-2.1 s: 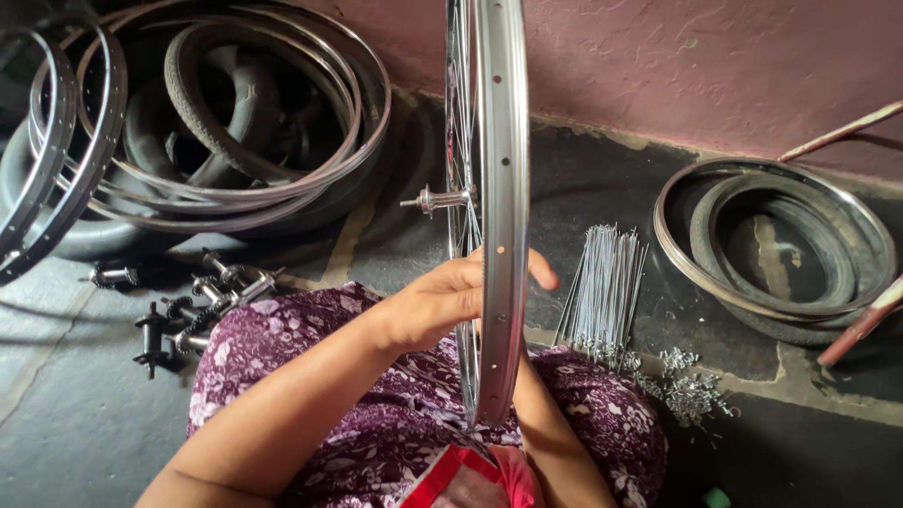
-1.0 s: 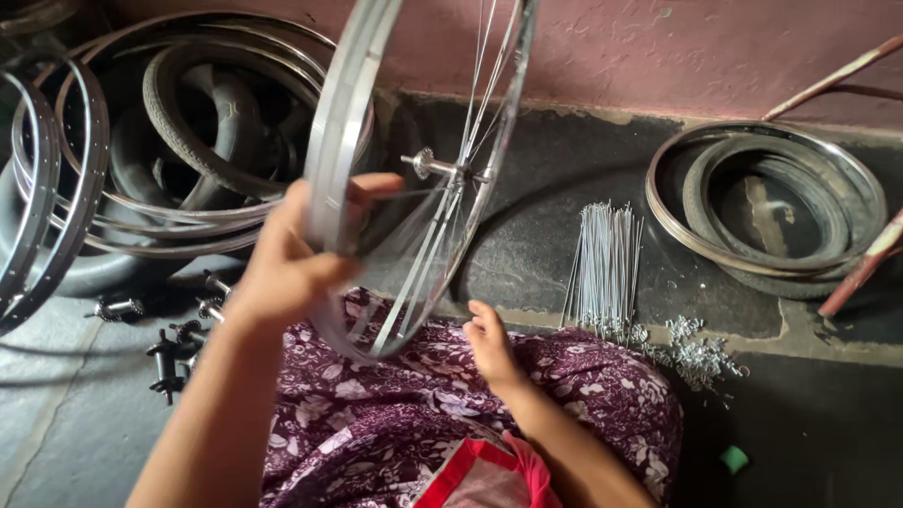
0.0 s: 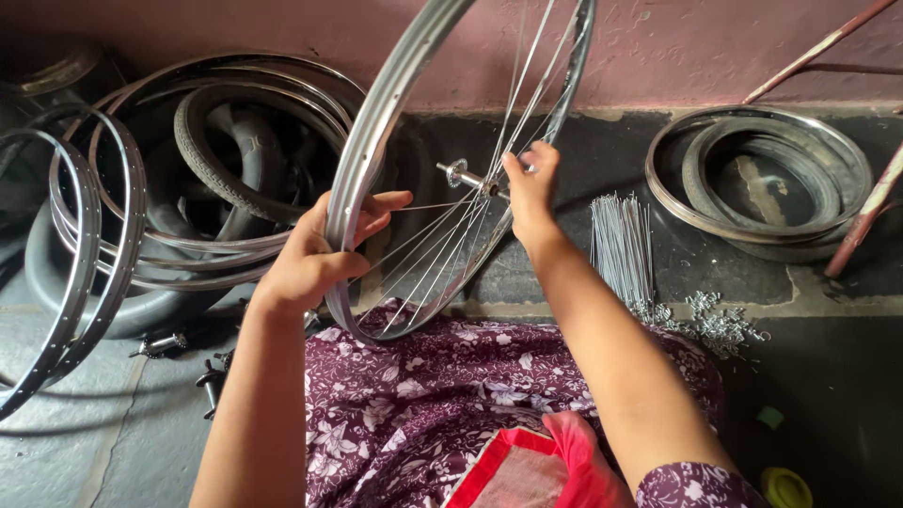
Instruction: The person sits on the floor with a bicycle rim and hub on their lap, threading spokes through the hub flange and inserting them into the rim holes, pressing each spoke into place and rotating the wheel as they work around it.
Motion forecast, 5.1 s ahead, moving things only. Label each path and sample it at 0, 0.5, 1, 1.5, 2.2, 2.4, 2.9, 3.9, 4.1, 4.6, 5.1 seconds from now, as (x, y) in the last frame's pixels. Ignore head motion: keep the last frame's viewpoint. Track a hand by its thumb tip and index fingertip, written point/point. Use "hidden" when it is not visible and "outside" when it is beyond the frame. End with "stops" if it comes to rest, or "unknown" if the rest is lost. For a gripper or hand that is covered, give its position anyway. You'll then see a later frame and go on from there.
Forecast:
silver bicycle wheel with hub and spokes: (459, 158) (468, 155) (481, 159) (478, 162) (501, 168) (487, 161) (450, 157) (452, 159) (456, 157) (460, 157) (504, 167)
left hand: (357, 274)/(381, 193) (369, 284)/(389, 221) (380, 295)/(403, 235) (378, 300)/(400, 237) (406, 304)/(432, 238) (399, 301)/(417, 230) (376, 289)/(383, 208) (373, 295)/(380, 236) (372, 301)/(384, 236) (382, 305)/(391, 233) (485, 344)/(481, 283)
right hand: (505, 159)/(529, 145) (471, 200)/(471, 195) (496, 159)/(507, 156) (503, 148)/(532, 133) (547, 92)/(573, 55) (535, 81)/(556, 41) (500, 77)/(502, 23) (503, 153)/(505, 158) (496, 158)/(496, 163) (507, 156)/(504, 146) (467, 167)/(462, 165)

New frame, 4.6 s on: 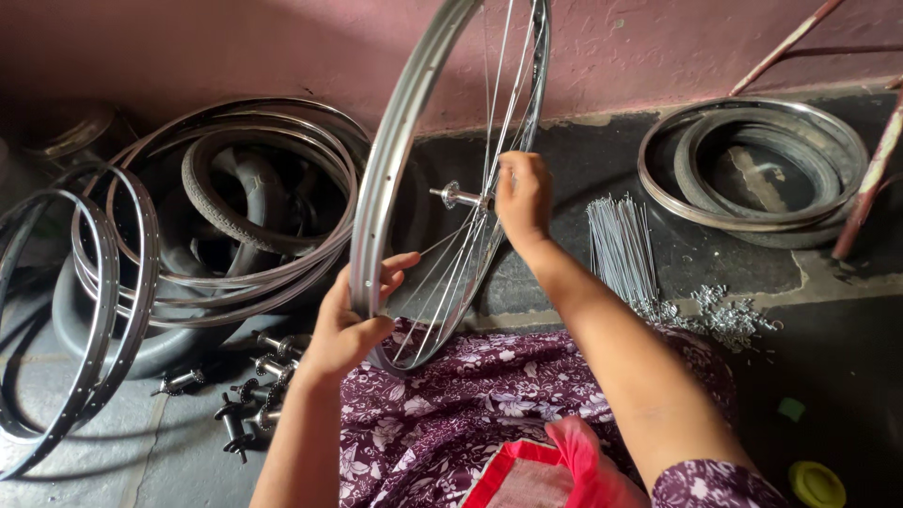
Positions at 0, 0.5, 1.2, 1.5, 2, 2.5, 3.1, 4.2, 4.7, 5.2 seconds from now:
silver bicycle wheel with hub and spokes: (451, 175) (497, 180) (535, 168) (567, 160) (595, 163) (587, 172) (505, 182) (415, 199) (403, 185) (419, 180)
left hand: (387, 324)/(390, 254) (492, 355)/(482, 294) (676, 370)/(655, 279) (473, 266)/(471, 251) (457, 234)/(483, 225) (464, 229)/(491, 229) (487, 220)/(483, 214) (394, 300)/(396, 218) (349, 250)/(365, 174) (361, 245)/(365, 207)
right hand: (499, 169)/(495, 160) (462, 183)/(458, 182) (586, 112)/(537, 39) (636, 82)/(566, 28) (690, 102)/(630, 44) (674, 136)/(613, 89) (573, 186)/(555, 95) (665, 239)/(668, 220) (709, 329)/(711, 326) (726, 322)/(730, 323)

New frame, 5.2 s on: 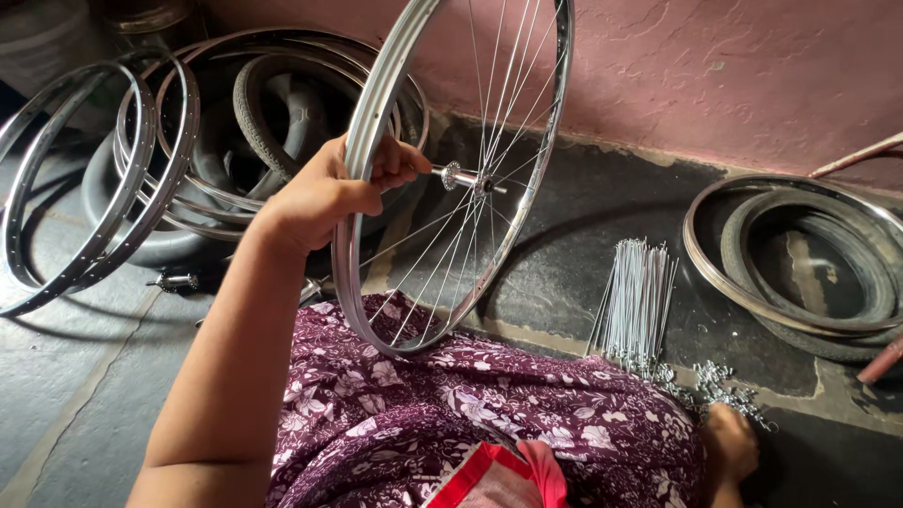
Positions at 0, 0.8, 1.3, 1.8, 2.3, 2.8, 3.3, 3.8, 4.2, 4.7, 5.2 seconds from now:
silver bicycle wheel with hub and spokes: (451, 162) (536, 191) (540, 196) (540, 200) (524, 200) (512, 204) (516, 206) (508, 204) (511, 200) (515, 202) (519, 203)
left hand: (374, 207)/(390, 172) (558, 293)/(557, 256) (553, 306)/(565, 302) (547, 300)/(556, 298) (545, 295)/(553, 296) (537, 294)/(549, 294) (544, 298)/(552, 298) (536, 298)/(547, 299) (540, 307)/(560, 297) (543, 306)/(560, 304) (544, 284)/(545, 283)
right hand: (718, 404)/(722, 406) (488, 401)/(485, 397) (496, 414)/(490, 411) (491, 428)/(487, 423) (520, 424)/(516, 416) (563, 337)/(574, 328) (549, 314)/(548, 301) (536, 318)/(537, 308) (544, 338)/(539, 315) (554, 337)/(548, 312) (565, 335)/(561, 317)

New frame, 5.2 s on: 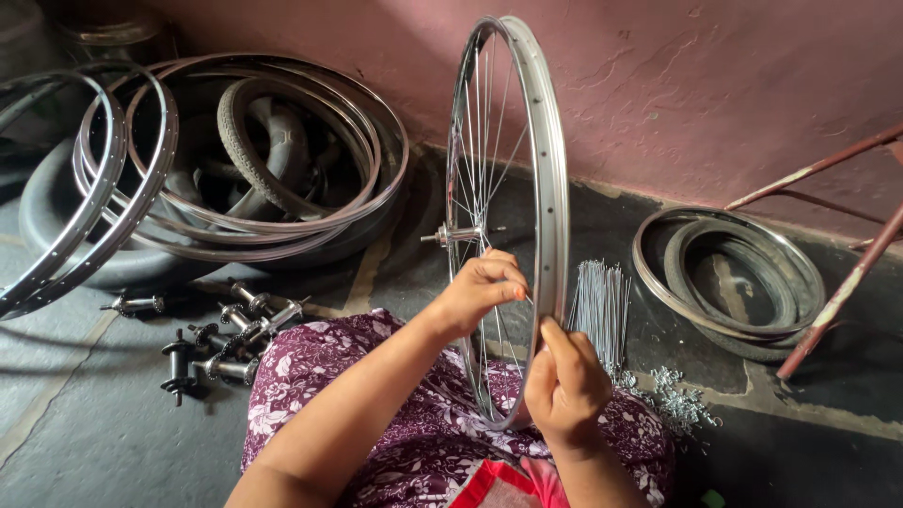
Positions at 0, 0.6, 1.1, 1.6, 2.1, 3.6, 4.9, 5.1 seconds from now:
silver bicycle wheel with hub and spokes: (505, 223) (506, 224) (510, 222) (509, 221) (508, 220) (506, 220) (481, 231) (482, 230)
left hand: (526, 298)/(526, 297) (529, 298)/(529, 300) (536, 283)/(540, 282) (548, 298)/(551, 293) (547, 293)/(566, 297) (542, 300)/(552, 296) (509, 303)/(524, 321) (511, 307)/(525, 319)
right hand: (553, 342)/(552, 324) (557, 328)/(562, 315) (567, 312)/(567, 295) (556, 297)/(561, 287) (561, 312)/(559, 293) (547, 307)/(554, 295) (487, 332)/(476, 345) (489, 333)/(477, 347)

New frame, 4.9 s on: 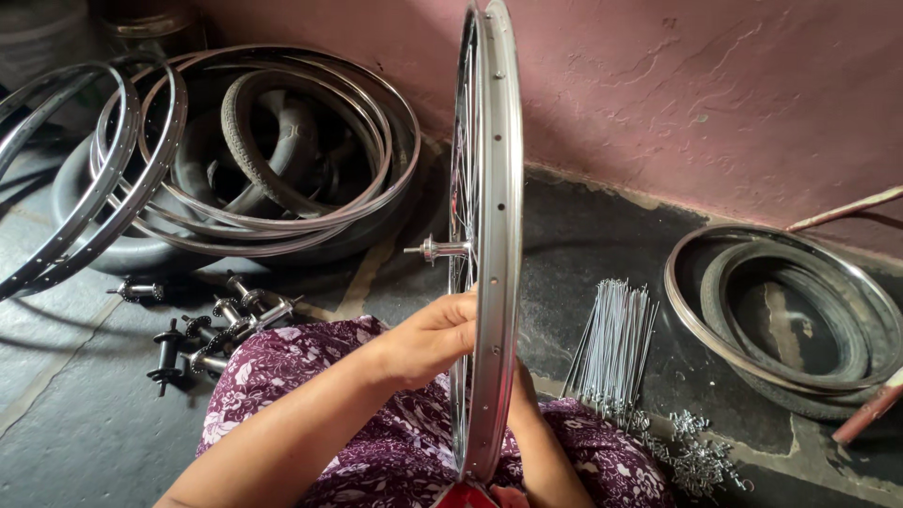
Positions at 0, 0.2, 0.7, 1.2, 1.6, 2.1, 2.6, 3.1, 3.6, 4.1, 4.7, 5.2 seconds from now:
silver bicycle wheel with hub and spokes: (487, 240) (488, 238) (489, 240) (489, 237) (493, 235) (463, 231) (419, 183) (445, 185) (453, 183) (461, 195) (463, 191) (450, 207)
left hand: (490, 329)/(508, 349) (489, 334)/(508, 348) (496, 331)/(515, 348) (500, 330)/(509, 359) (511, 316)/(525, 346) (484, 354)/(483, 247) (325, 198)/(352, 132) (345, 228)/(392, 152) (362, 241)/(412, 157) (396, 260)/(398, 170) (384, 300)/(382, 220) (422, 269)/(440, 217)
right hand: (494, 346)/(482, 357) (496, 347)/(483, 360) (486, 357)/(480, 362) (479, 356)/(473, 354) (475, 356)/(469, 350) (458, 359)/(456, 346) (463, 364)/(464, 344) (496, 191)/(496, 198) (472, 220)/(471, 194) (438, 242)/(422, 221) (454, 231)/(450, 218) (449, 240)/(450, 226)

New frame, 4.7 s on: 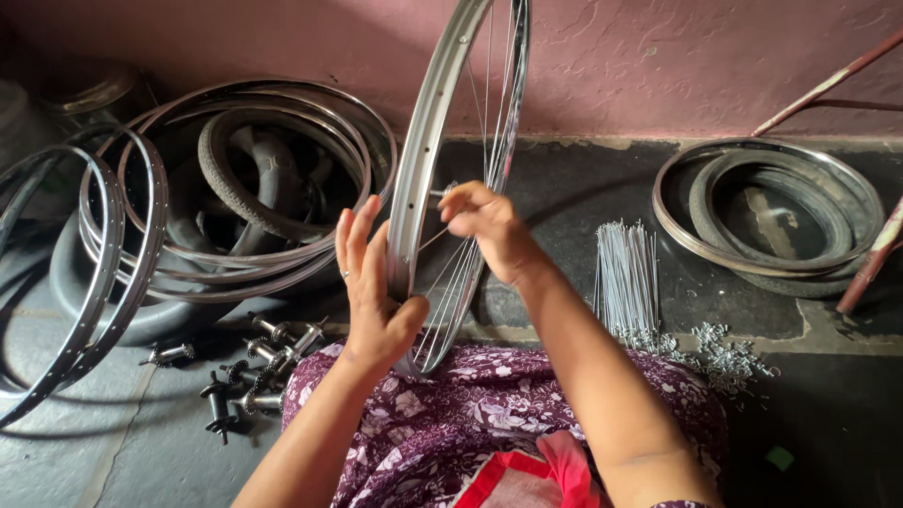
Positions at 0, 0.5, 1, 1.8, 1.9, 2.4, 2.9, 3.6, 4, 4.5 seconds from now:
silver bicycle wheel with hub and spokes: (457, 178) (449, 196) (438, 212) (461, 189) (463, 188) (487, 191) (520, 202) (514, 209) (498, 212) (494, 214)
left hand: (411, 299)/(393, 224) (442, 259)/(444, 208) (421, 369)/(437, 300) (382, 317)/(421, 245) (383, 323)/(422, 253) (492, 319)/(510, 246) (557, 327)/(577, 297) (556, 314)/(559, 319) (548, 326)/(553, 328) (548, 324)/(558, 323)
right hand: (456, 218)/(449, 206) (453, 227)/(451, 213) (584, 286)/(586, 270) (664, 356)/(669, 348) (666, 355)/(671, 348) (615, 296)/(615, 297) (526, 421)/(528, 410) (526, 429)/(526, 421) (616, 376)/(621, 373) (578, 342)/(581, 333)

